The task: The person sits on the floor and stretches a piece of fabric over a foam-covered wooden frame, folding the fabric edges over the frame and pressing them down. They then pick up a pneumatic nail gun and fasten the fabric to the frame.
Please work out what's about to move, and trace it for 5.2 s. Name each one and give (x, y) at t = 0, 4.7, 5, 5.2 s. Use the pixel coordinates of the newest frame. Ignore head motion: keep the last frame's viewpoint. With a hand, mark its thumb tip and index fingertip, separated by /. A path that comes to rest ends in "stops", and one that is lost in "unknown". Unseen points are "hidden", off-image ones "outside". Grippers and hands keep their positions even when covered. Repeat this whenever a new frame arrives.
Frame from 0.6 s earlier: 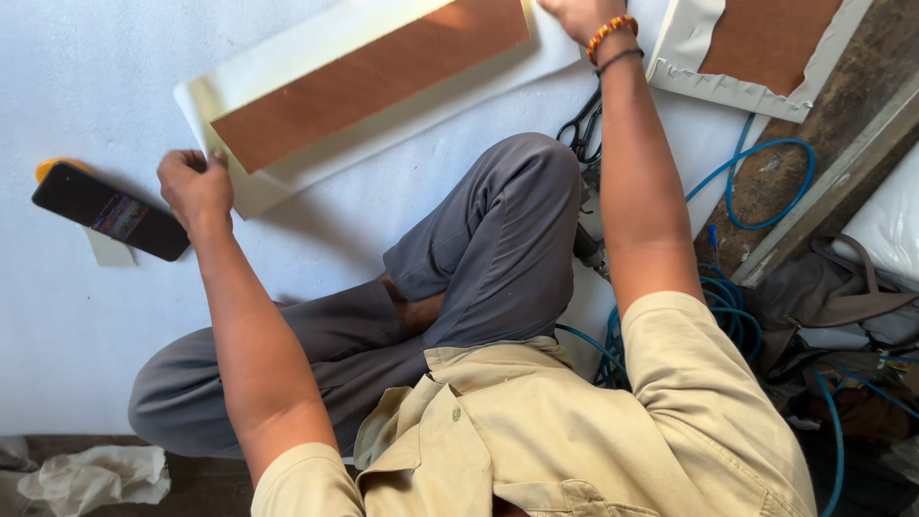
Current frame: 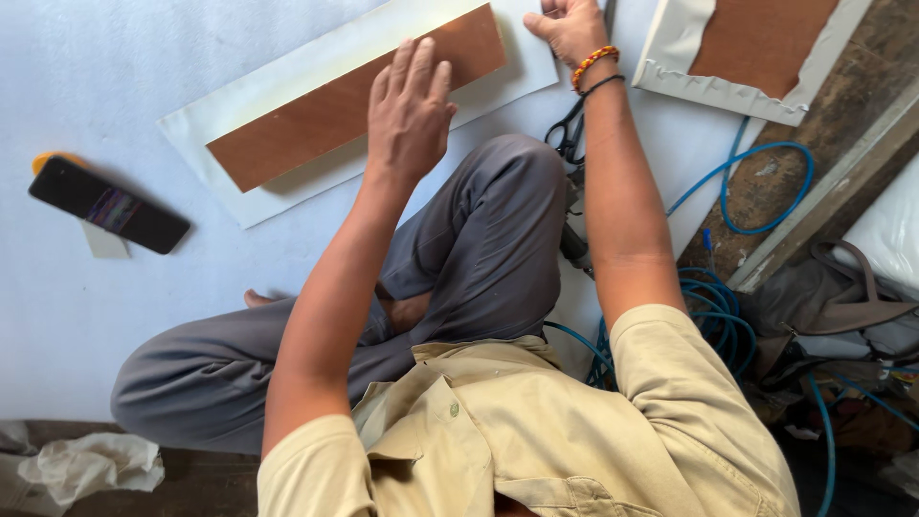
foam-covered wooden board: (356, 98) (331, 143) (339, 134) (395, 104)
cream fabric piece: (352, 151) (343, 187) (354, 175) (420, 145)
right hand: (515, 7)/(534, 4) (503, 60)/(514, 61) (508, 47)/(530, 45) (512, 38)/(532, 24)

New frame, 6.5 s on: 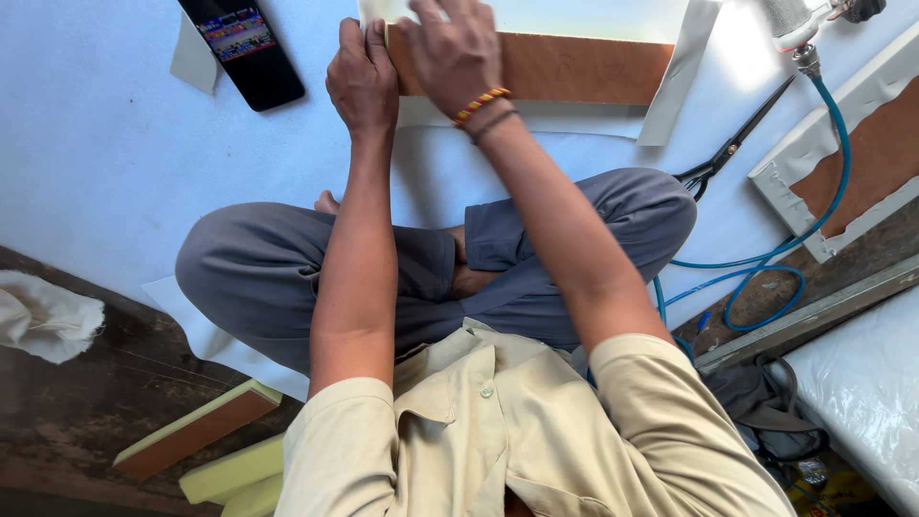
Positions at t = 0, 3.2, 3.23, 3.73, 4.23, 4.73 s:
foam-covered wooden board: (531, 66) (576, 76) stops
cream fabric piece: (546, 118) (594, 129) (596, 130) (584, 131) stops
left hand: (371, 19)/(373, 46) (455, 85)/(445, 74) (454, 85)/(445, 74) (448, 80)/(448, 70) (429, 69)/(436, 88) (426, 48)/(419, 61)
right hand: (418, 25)/(432, 15) (442, 35)/(454, 34) (442, 35)/(454, 34) (453, 68)/(477, 57) (450, 67)/(483, 62) (449, 64)/(479, 55)

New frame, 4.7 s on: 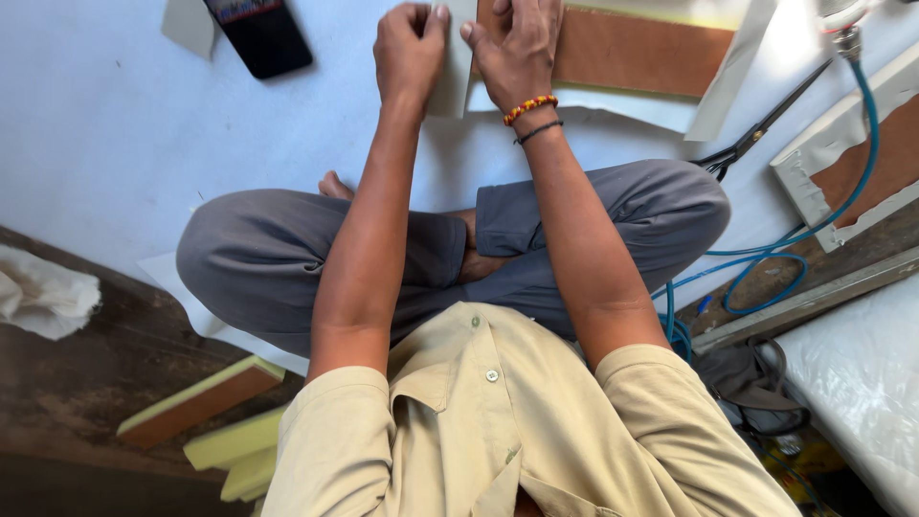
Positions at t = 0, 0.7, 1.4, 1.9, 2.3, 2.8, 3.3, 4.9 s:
foam-covered wooden board: (606, 49) (800, 185) (734, 170) (755, 211) (731, 159) (771, 191) (777, 206) (661, 136)
cream fabric piece: (606, 103) (851, 170) (745, 137) (795, 184) (744, 155) (802, 182) (792, 188) (622, 197)
gray and red pneumatic nail gun: (841, 13) (841, 13) (841, 13) (841, 13) (841, 13) (841, 13) (841, 13) (826, 34)
left hand: (443, 9)/(435, 22) (825, 261)/(847, 136) (701, 225)/(731, 102) (743, 254)/(811, 186) (656, 136)/(659, 40) (775, 298)/(801, 158) (792, 309)/(874, 190) (558, 143)/(668, 48)
right hand: (469, 28)/(502, 19) (829, 183)/(874, 132) (711, 182)/(756, 102) (836, 161)/(774, 155) (862, 159)/(837, 142) (829, 157)/(796, 141) (799, 147)/(760, 143) (838, 21)/(848, 30)

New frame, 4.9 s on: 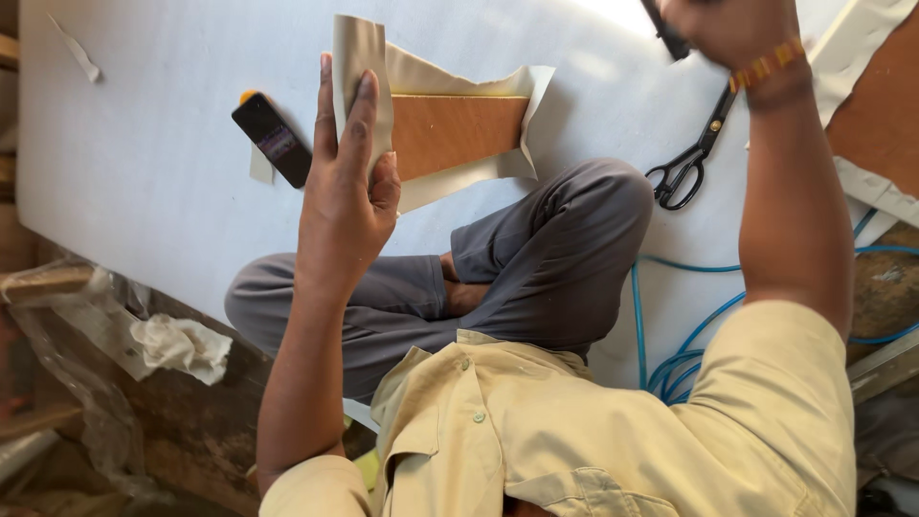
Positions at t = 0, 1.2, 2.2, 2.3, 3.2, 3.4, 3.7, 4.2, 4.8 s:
foam-covered wooden board: (442, 132) (435, 105) (393, 150) (396, 154) (257, 213) (333, 231) (380, 313) (367, 327) (405, 135)
cream fabric piece: (438, 180) (425, 73) (397, 187) (399, 191) (206, 259) (295, 281) (328, 348) (430, 348) (450, 138)
gray and red pneumatic nail gun: (671, 26) (480, 146) (779, 232) (771, 234) (754, 239) stops
left hand: (384, 156)/(366, 81) (387, 156)/(371, 70) (287, 174)/(265, 154) (291, 179)/(277, 163) (328, 332)/(292, 309) (379, 350)/(352, 326) (407, 375)/(382, 352) (318, 446)/(334, 331) (399, 155)/(398, 133)
right hand: (666, 14)/(683, 16) (512, 197)/(520, 165) (731, 263)/(776, 247) (723, 262)/(766, 247) (468, 246)/(465, 206) (385, 231)/(402, 190) (433, 312)/(411, 247) (389, 302)/(380, 262) (442, 154)/(451, 161)

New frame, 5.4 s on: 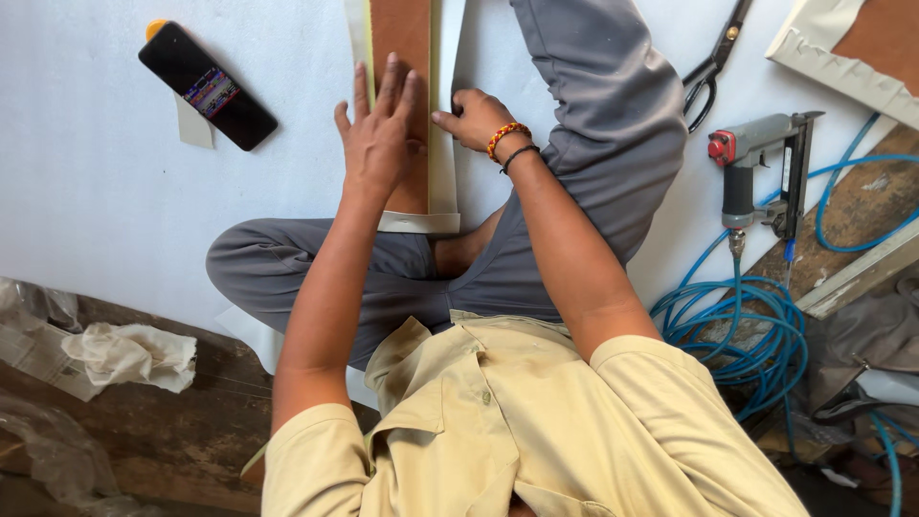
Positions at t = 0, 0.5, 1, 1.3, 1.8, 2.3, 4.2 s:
foam-covered wooden board: (399, 65) (403, 75) (407, 92) (408, 85) (401, 80) (391, 77) (401, 93)
cream fabric piece: (448, 65) (446, 84) (438, 103) (442, 91) (431, 73) (429, 107) (433, 83)
left hand: (413, 149)/(414, 75) (409, 143)/(419, 66) (433, 137)/(428, 69) (415, 157)/(421, 91) (439, 138)/(420, 119) (440, 124)/(431, 125) (423, 126)/(427, 97)
right hand: (439, 115)/(457, 124) (442, 119)/(458, 125) (435, 127)/(447, 135) (433, 119)/(445, 126) (423, 112)/(439, 116) (411, 79)/(413, 50) (572, 46)/(564, 35)

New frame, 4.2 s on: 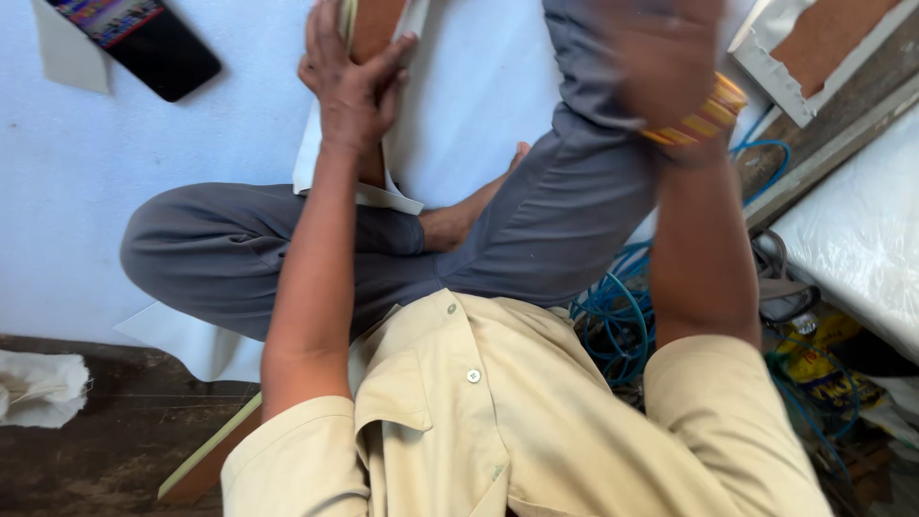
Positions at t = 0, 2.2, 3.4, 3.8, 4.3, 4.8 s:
foam-covered wooden board: (369, 36) hidden (367, 32) (353, 11) outside (357, 22)
cream fabric piece: (411, 29) hidden (407, 21) (393, 12) outside (334, 1)
gray and red pneumatic nail gun: hidden (456, 71) outside (705, 174) (639, 180) (695, 386)
right hand: (615, 25)/(605, 10) (492, 104)/(494, 89) outside (672, 193)/(708, 184) (595, 170)/(615, 169) (830, 328)/(845, 306)

